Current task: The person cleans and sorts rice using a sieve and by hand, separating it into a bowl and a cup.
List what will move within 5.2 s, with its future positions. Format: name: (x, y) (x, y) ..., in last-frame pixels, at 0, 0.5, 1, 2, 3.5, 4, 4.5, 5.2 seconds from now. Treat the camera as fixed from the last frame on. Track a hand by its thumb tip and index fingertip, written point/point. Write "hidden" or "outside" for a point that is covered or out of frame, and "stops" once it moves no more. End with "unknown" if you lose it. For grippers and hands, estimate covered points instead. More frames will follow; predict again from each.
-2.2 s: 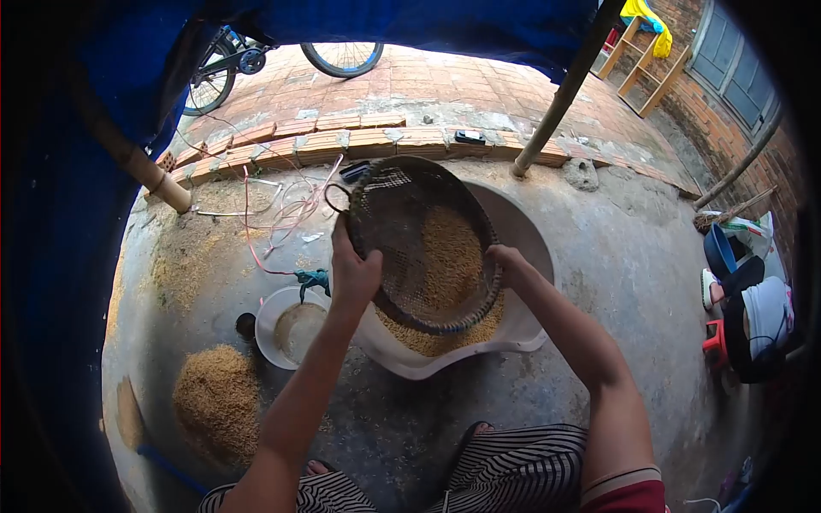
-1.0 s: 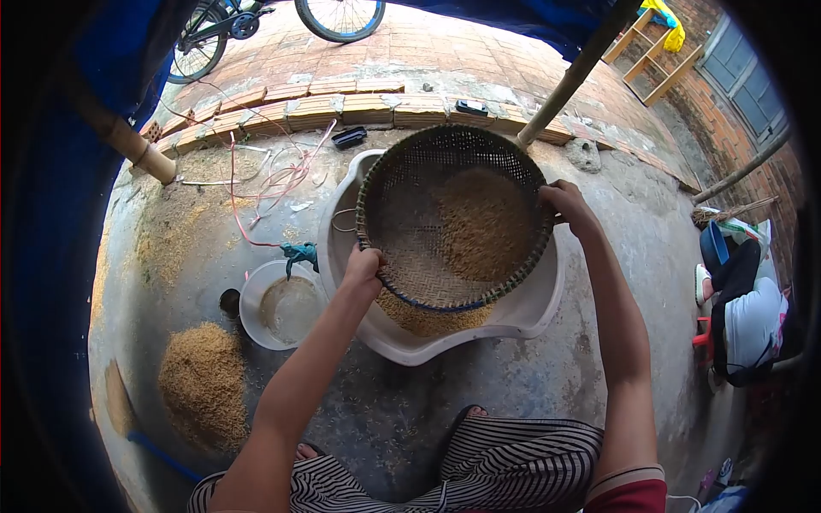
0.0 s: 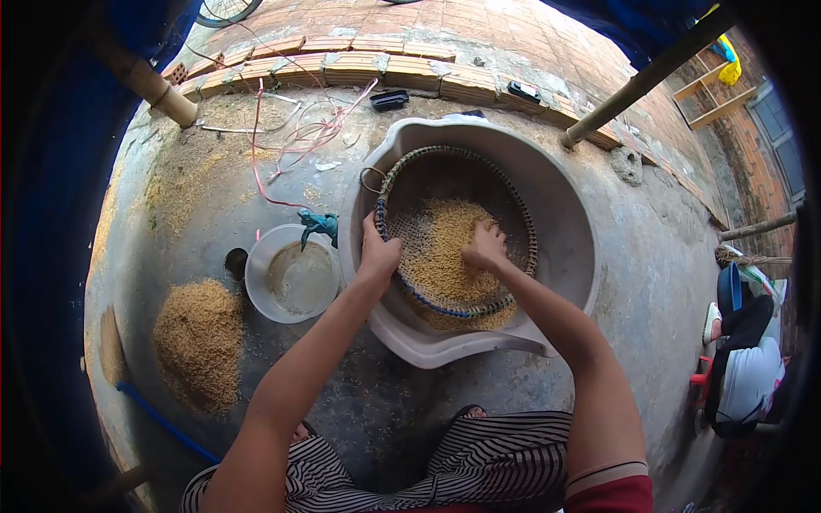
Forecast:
round woven bamboo sieve: (455, 231) (456, 231) (458, 232) (459, 233) (462, 236) (464, 236) (466, 239) (451, 194)
left hand: (396, 243)/(379, 209) (397, 242)/(380, 210) (395, 240)/(378, 211) (395, 242)/(378, 210) (400, 256)/(389, 230) (403, 254)/(393, 228) (401, 251)/(390, 225) (380, 198)/(357, 142)
right hand: (469, 249)/(478, 225) (477, 276)/(483, 254) (455, 241)/(453, 224) (479, 230)/(471, 217) (480, 198)/(475, 193) (467, 233)/(465, 229) (548, 191)/(553, 187) (520, 239)/(518, 238)

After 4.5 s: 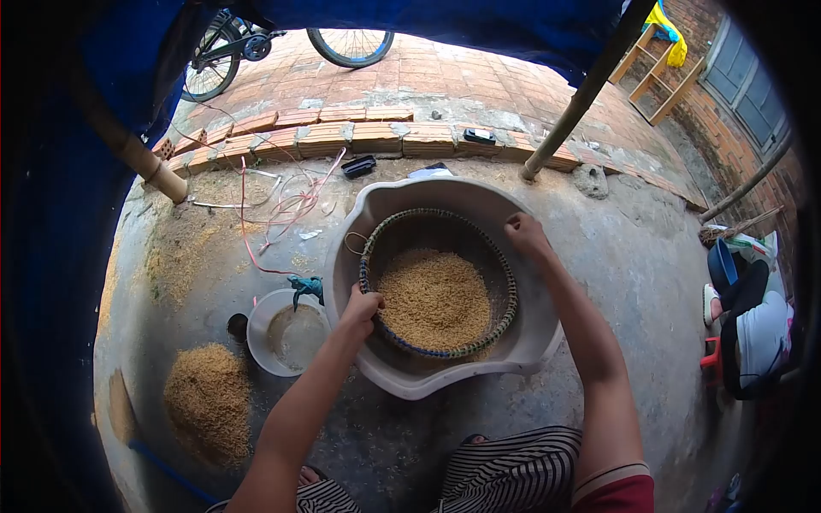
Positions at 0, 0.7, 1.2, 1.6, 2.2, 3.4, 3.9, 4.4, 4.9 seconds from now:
round woven bamboo sieve: (437, 282) (411, 245) (413, 239) (409, 240) (385, 244) (406, 236) (406, 259) (378, 239) (393, 232)
left hand: (381, 301)/(370, 280) (350, 257)/(327, 213) (361, 254)/(326, 212) (358, 259)/(325, 216) (321, 246)/(302, 206) (350, 259)/(326, 221) (350, 274)/(323, 225) (316, 249)/(302, 213) (324, 250)/(306, 214)
right hand: (505, 225)/(510, 221) (483, 273)/(483, 273) (477, 266)/(477, 266) (473, 267)/(472, 271) (471, 272)/(468, 274) (478, 268)/(473, 272) (463, 272)/(457, 279) (471, 260)/(465, 266) (478, 246)/(476, 250)

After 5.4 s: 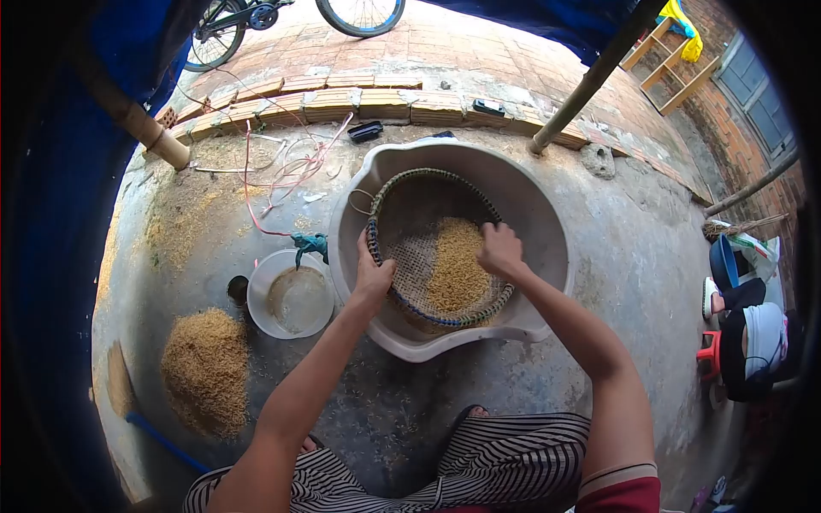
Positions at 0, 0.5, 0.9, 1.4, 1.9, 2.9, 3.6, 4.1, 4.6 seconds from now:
round woven bamboo sieve: (440, 248) (443, 247) (443, 247) (444, 246) (426, 183) (420, 211) (464, 208) (437, 206) (436, 188)
left hand: (392, 263)/(369, 228) (393, 262)/(372, 224) (392, 261)/(371, 225) (393, 262)/(374, 221) (342, 212)/(336, 185) (342, 206)/(333, 174) (388, 208)/(366, 171) (359, 196)/(348, 162) (342, 198)/(331, 154)
right hand: (483, 241)/(488, 234) (421, 265)/(428, 259) (421, 264)/(426, 258) (501, 276)/(509, 276) (527, 174)/(529, 182) (505, 253)/(511, 263) (536, 242)/(533, 247) (522, 247)/(520, 257) (521, 245)/(512, 248)

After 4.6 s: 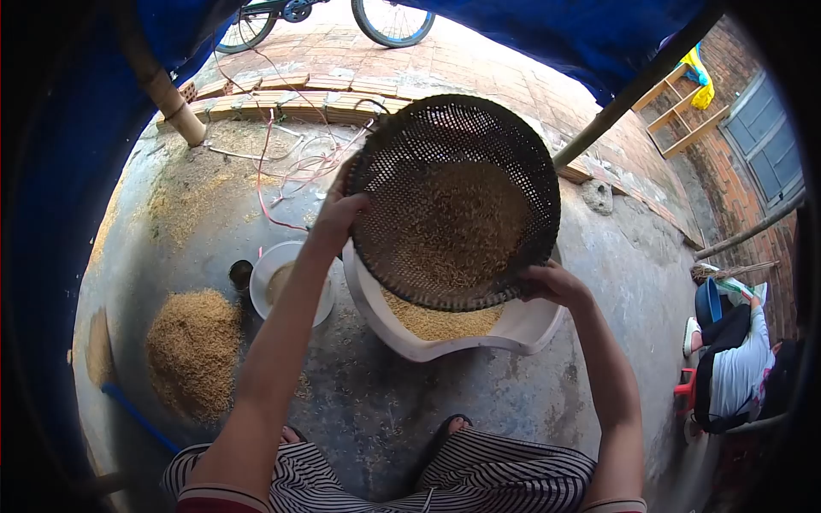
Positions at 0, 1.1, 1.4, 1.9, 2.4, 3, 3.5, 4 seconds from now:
round woven bamboo sieve: (452, 203) (443, 249) stops
small metal cup: (241, 273) (241, 273) (241, 273) (241, 274) (407, 213) (491, 244) (465, 288) (461, 277)
left hand: (371, 198)/(364, 155) (388, 230)/(383, 200) (334, 208)/(340, 206) (234, 289)/(234, 283) (387, 238)/(389, 225) (435, 319)/(431, 270) (438, 317)/(430, 281) (439, 273)/(437, 259)
right hand: (525, 264)/(516, 266) (501, 294)/(496, 299) (489, 260)/(501, 260) (386, 251)/(391, 248) (435, 214)/(426, 208) (482, 268)/(483, 240) (458, 303)/(476, 271) (472, 276)/(461, 269)

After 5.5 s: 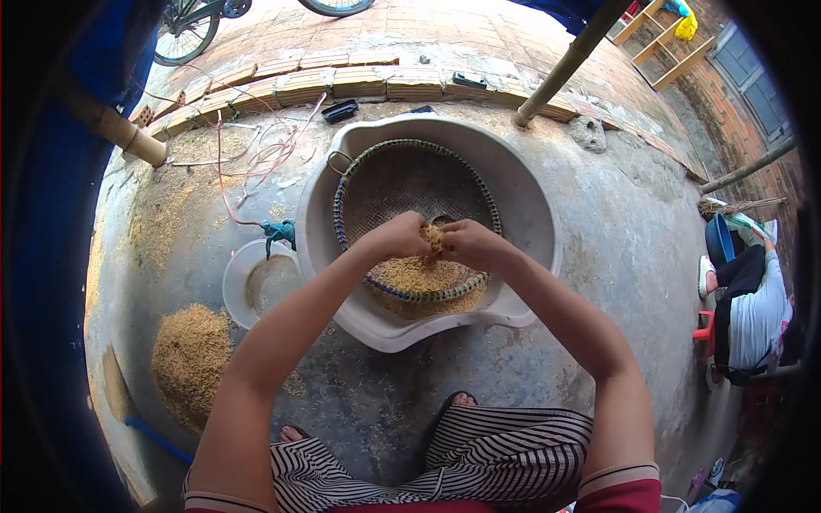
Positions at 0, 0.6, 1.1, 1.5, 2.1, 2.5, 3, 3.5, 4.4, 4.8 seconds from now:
round woven bamboo sieve: (417, 219) (417, 219) (417, 219) (417, 219) (417, 219) (417, 219) (417, 219) (417, 219) (421, 222) (451, 130)
small metal cup: (441, 231) (441, 231) (441, 231) (442, 244) (426, 222) (236, 251) (225, 308) (206, 293) (348, 208) (383, 252)
left hand: (431, 258)/(424, 245) (409, 288)/(396, 256) (412, 279)/(404, 271) (428, 247)/(426, 219) (427, 253)/(411, 193) (273, 273)/(259, 208) (240, 320)/(234, 286) (238, 291)/(239, 288) (363, 227)/(329, 181) (384, 272)/(374, 213)
right hand: (434, 244)/(429, 246) (460, 260)/(464, 259) (413, 284)/(412, 283) (453, 238)/(450, 220) (434, 240)/(434, 187) (344, 228)/(341, 192) (365, 247)/(364, 234) (387, 254)/(385, 241) (492, 234)/(491, 236) (526, 184)/(521, 186)

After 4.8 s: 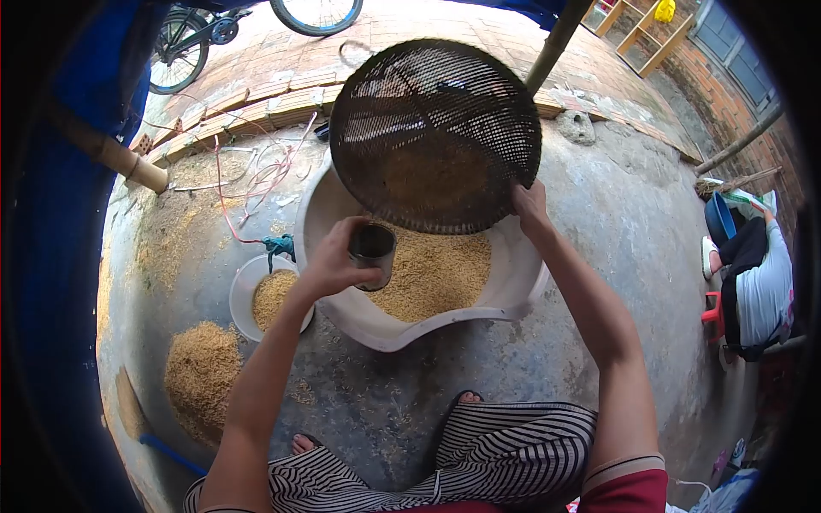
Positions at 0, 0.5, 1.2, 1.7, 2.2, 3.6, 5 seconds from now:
round woven bamboo sieve: (435, 137) (417, 126) (388, 111) (394, 110) (369, 113) (315, 141) (410, 135)
small metal cup: (372, 254) (391, 251) (384, 237) stops
left hand: (378, 274)/(364, 220) (397, 263)/(374, 222) (394, 249)/(369, 213) stops
right hand: (511, 180)/(506, 184) (488, 177)/(488, 175) (468, 160)/(468, 156) (478, 155)/(476, 152) (470, 148)/(466, 141) (438, 145)/(437, 123) (459, 193)/(449, 182)

